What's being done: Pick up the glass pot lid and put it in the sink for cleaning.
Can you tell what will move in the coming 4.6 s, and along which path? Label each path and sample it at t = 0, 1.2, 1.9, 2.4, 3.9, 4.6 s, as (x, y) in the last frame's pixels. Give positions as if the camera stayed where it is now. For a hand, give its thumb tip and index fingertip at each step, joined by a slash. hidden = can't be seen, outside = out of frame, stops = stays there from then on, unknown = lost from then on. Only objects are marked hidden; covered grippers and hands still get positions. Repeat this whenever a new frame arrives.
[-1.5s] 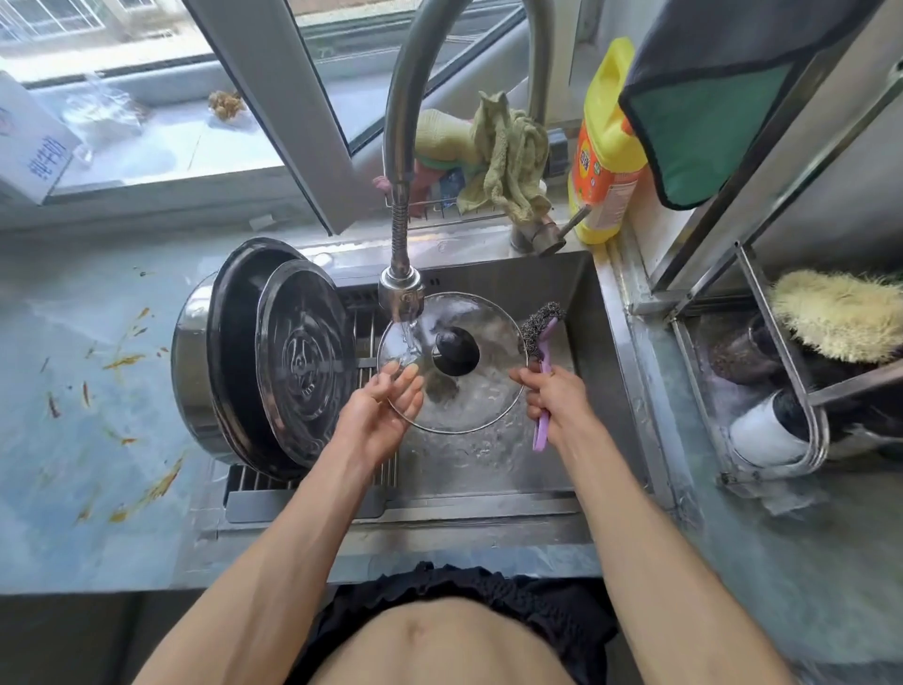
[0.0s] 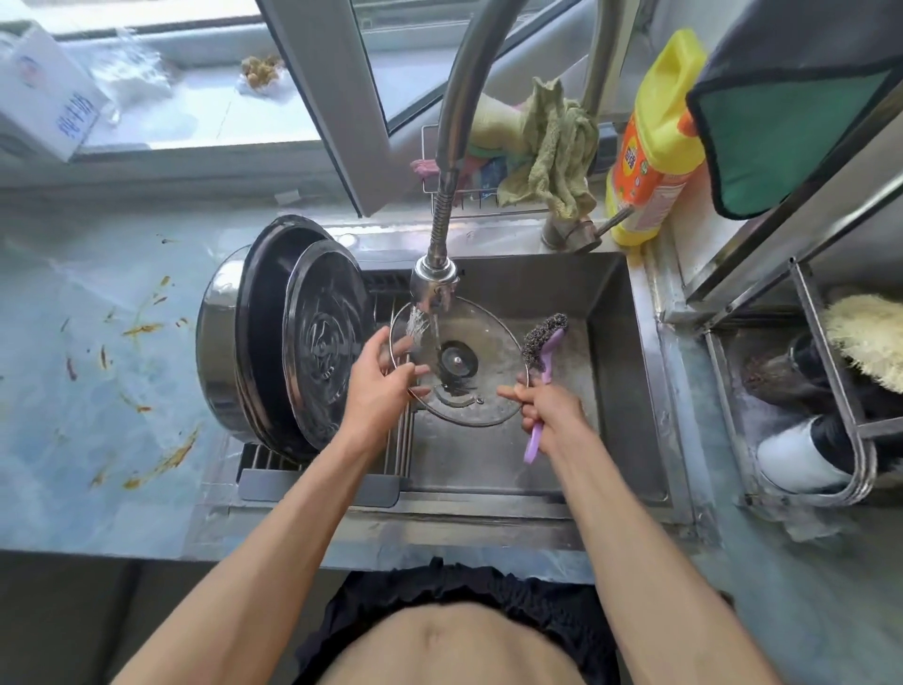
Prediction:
glass pot lid with black knob: (459, 362) (460, 367) (485, 361) (468, 367) (473, 364) (496, 366)
purple-handled steel wool brush: (542, 377) (541, 375) (580, 343) (562, 363) (564, 368) (586, 370)
left hand: (412, 370)/(387, 328) (408, 379)/(405, 350) (443, 383)/(440, 372) (416, 345)/(426, 346) (428, 355)/(414, 339) (444, 375)/(486, 351)
right hand: (517, 396)/(517, 385) (519, 394)/(518, 390) (555, 359)/(549, 358) (536, 381)/(534, 378) (538, 379)/(536, 382) (566, 339)/(558, 354)

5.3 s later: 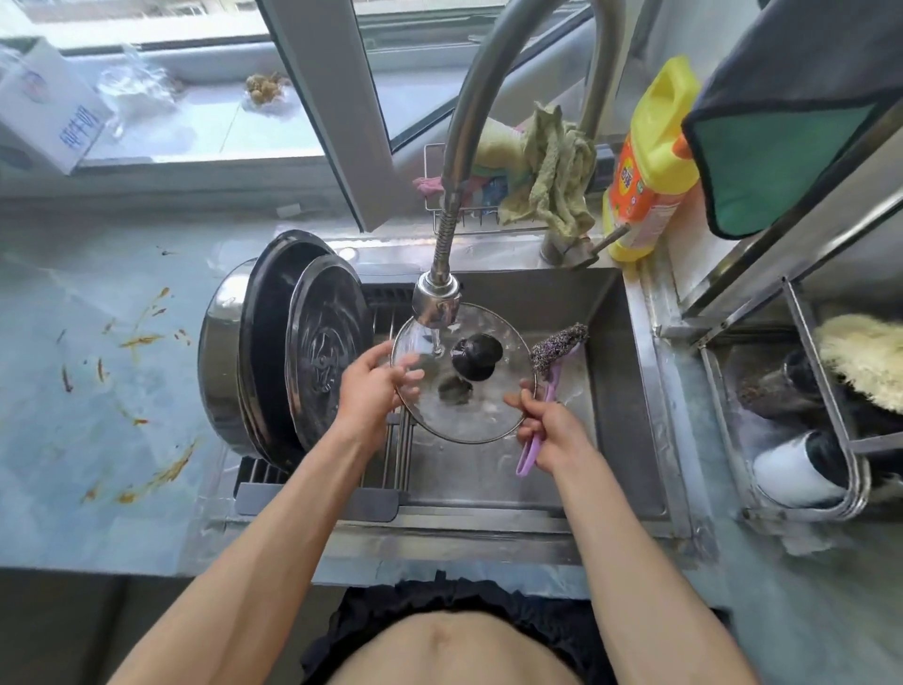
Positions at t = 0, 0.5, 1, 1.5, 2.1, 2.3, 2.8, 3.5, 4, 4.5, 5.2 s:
glass pot lid with black knob: (463, 373) (473, 363) (454, 382) (468, 363) (483, 349) (488, 364) (487, 395) (517, 402) (503, 410) (516, 413) (538, 409)
purple-handled steel wool brush: (545, 388) (564, 358) (536, 383) (572, 348) (539, 261) (547, 257) (582, 382) (632, 384) (596, 417) (665, 377) (695, 420)
left hand: (406, 382)/(393, 350) (420, 384)/(412, 361) (403, 383)/(407, 359) (403, 351)/(419, 352) (416, 330)/(440, 336) (438, 344)/(449, 342) (463, 363)/(469, 358) (496, 372)/(503, 373) (485, 383)/(494, 384) (500, 381)/(507, 383) (486, 388)/(494, 386)
right hand: (519, 398)/(520, 388) (535, 372)/(534, 365) (514, 397)/(513, 398) (587, 343)/(601, 353) (541, 268)/(574, 261) (551, 271)/(570, 260) (598, 405)/(586, 403) (647, 412)/(635, 413) (625, 421)/(622, 409) (667, 403)/(673, 402) (613, 421)/(626, 435)

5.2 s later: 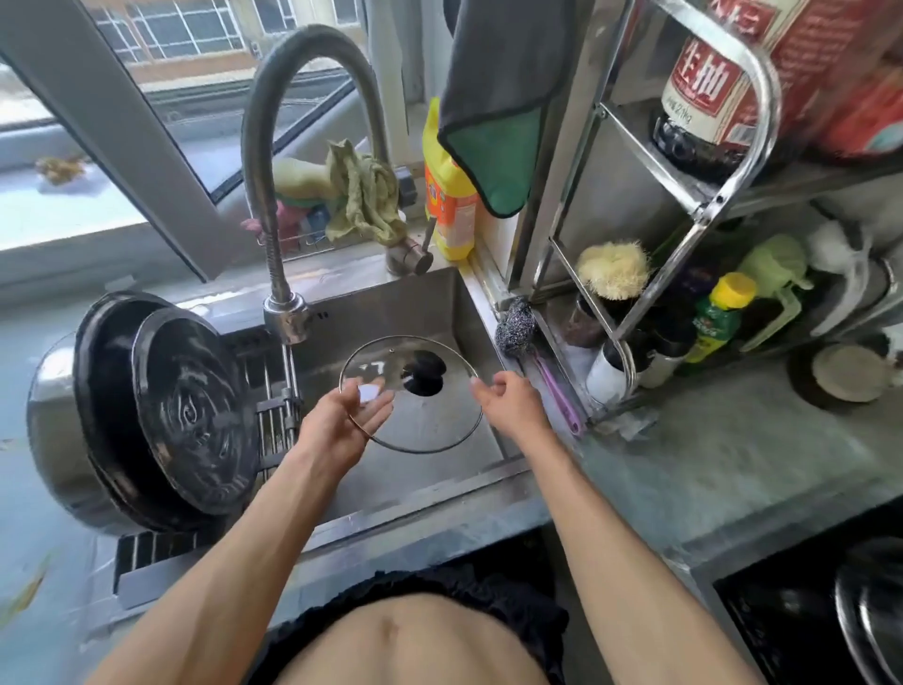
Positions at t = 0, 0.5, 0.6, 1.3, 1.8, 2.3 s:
glass pot lid with black knob: (411, 393) (398, 422) (403, 428) (295, 395) (229, 396) (233, 402)
left hand: (361, 390)/(367, 384) (350, 420)/(359, 419) (352, 430)/(358, 430) (200, 410)/(203, 378) (136, 422)/(130, 378) (123, 424)/(134, 389)
right hand: (472, 381)/(488, 392) (458, 421)/(450, 421) (459, 417)/(453, 418) (330, 402)/(336, 400) (232, 367)/(237, 372) (221, 382)/(232, 384)

